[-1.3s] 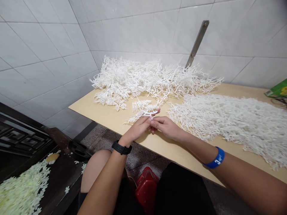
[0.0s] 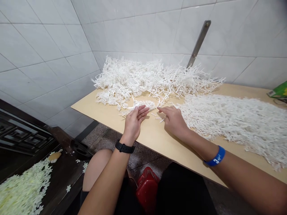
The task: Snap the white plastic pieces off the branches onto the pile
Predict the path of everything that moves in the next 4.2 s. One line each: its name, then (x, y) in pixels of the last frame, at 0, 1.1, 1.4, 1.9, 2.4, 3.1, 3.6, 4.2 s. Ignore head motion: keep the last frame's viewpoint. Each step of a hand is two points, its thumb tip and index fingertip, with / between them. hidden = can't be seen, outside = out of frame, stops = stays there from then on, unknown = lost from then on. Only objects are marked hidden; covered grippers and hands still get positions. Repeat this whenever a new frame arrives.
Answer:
white plastic branch: (140, 107) (143, 114) (145, 113) (146, 111) (147, 108) (142, 107) (141, 110) (141, 111)
left hand: (137, 106)/(144, 106) (127, 104)/(139, 110) (121, 100)/(140, 104) (117, 104)/(142, 113) (147, 119)/(147, 114) (149, 111)/(147, 115) (150, 113)/(148, 117) (150, 116)/(151, 113)
right hand: (165, 116)/(156, 109) (156, 114)/(153, 115) (158, 110)/(159, 116) (163, 105)/(164, 116) (164, 105)/(164, 115) (159, 109)/(153, 120) (156, 114)/(155, 115) (158, 112)/(159, 118)

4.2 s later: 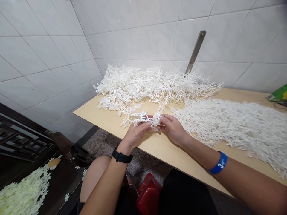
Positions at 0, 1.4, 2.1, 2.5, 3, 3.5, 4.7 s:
white plastic branch: (141, 118) (142, 114) (142, 117) (139, 120) (133, 124) (135, 126) (137, 127)
left hand: (151, 122)/(151, 119) (150, 117)/(157, 121) (152, 128)/(154, 131) (153, 124)/(164, 124) (148, 118)/(159, 116) (157, 123)/(162, 117) (157, 129)/(161, 129)
right hand: (158, 118)/(159, 124) (151, 129)/(148, 124) (152, 130)/(151, 136) (149, 139)/(146, 142) (156, 121)/(152, 123) (148, 128)/(149, 133) (153, 132)/(149, 142)

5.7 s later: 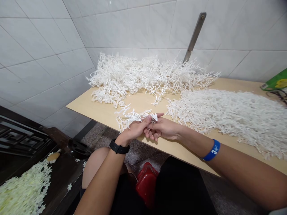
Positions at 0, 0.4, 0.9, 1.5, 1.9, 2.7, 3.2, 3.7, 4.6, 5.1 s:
white plastic branch: (135, 118) (131, 118) (130, 116) (121, 116) (120, 118) (118, 117) (128, 121) (138, 116) (138, 112) (138, 115)
left hand: (153, 115)/(160, 123) (149, 112)/(152, 120) (150, 111)/(151, 120) (141, 101)/(149, 106) (136, 102)/(143, 106) (138, 106)/(145, 104) (149, 119)/(149, 103) (151, 120)/(150, 105) (150, 111)/(149, 122) (150, 112)/(150, 113)
right hand: (143, 126)/(146, 132) (143, 122)/(151, 132) (144, 123)/(155, 131) (147, 118)/(150, 126) (161, 114)/(150, 104) (158, 113)/(156, 103) (143, 121)/(148, 131) (152, 110)/(158, 119) (151, 112)/(153, 114) (149, 114)/(152, 117)

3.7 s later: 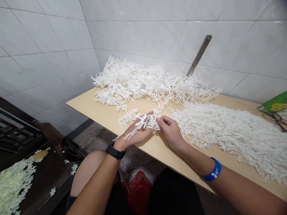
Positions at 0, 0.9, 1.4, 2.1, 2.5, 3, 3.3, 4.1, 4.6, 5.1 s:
white plastic branch: (141, 122) (141, 118) (142, 121) (144, 119) (145, 120) (154, 116) (155, 114) (155, 117) (157, 114) (156, 114)
left hand: (154, 128)/(154, 112) (154, 119)/(151, 129) (154, 120)/(153, 120) (156, 118)/(162, 124) (153, 116)/(155, 129) (138, 107)/(145, 113) (149, 114)/(148, 112) (142, 107)/(145, 114) (145, 120)/(146, 123) (148, 121)/(147, 124)
right hand: (156, 118)/(161, 128) (155, 120)/(157, 122) (153, 122)/(154, 125) (153, 121)/(152, 126) (151, 125)/(152, 138) (155, 123)/(154, 133) (155, 119)/(154, 127) (154, 125)/(160, 136) (160, 116)/(156, 124) (152, 120)/(150, 125)

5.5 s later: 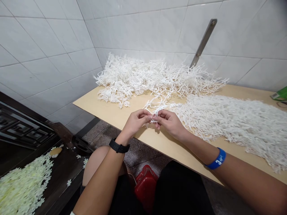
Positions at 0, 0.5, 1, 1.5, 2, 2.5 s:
left hand: (154, 116)/(151, 117) (153, 117)/(151, 119) (157, 118)/(153, 123) (141, 106)/(140, 106) (169, 65)/(174, 66) (147, 126)/(149, 127)
right hand: (152, 117)/(157, 119) (152, 118)/(156, 119) (153, 121)/(157, 130) (154, 122)/(154, 128) (160, 121)/(158, 125) (164, 113)/(155, 104)

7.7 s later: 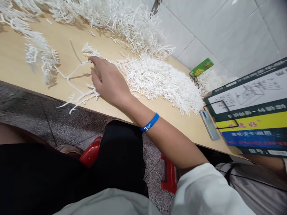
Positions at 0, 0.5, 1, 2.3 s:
white plastic branch: (66, 75) (67, 75) (72, 77) (68, 58)
right hand: (96, 72)/(91, 60) (101, 71)/(92, 60) (103, 69)/(89, 62) (97, 71)/(84, 54)

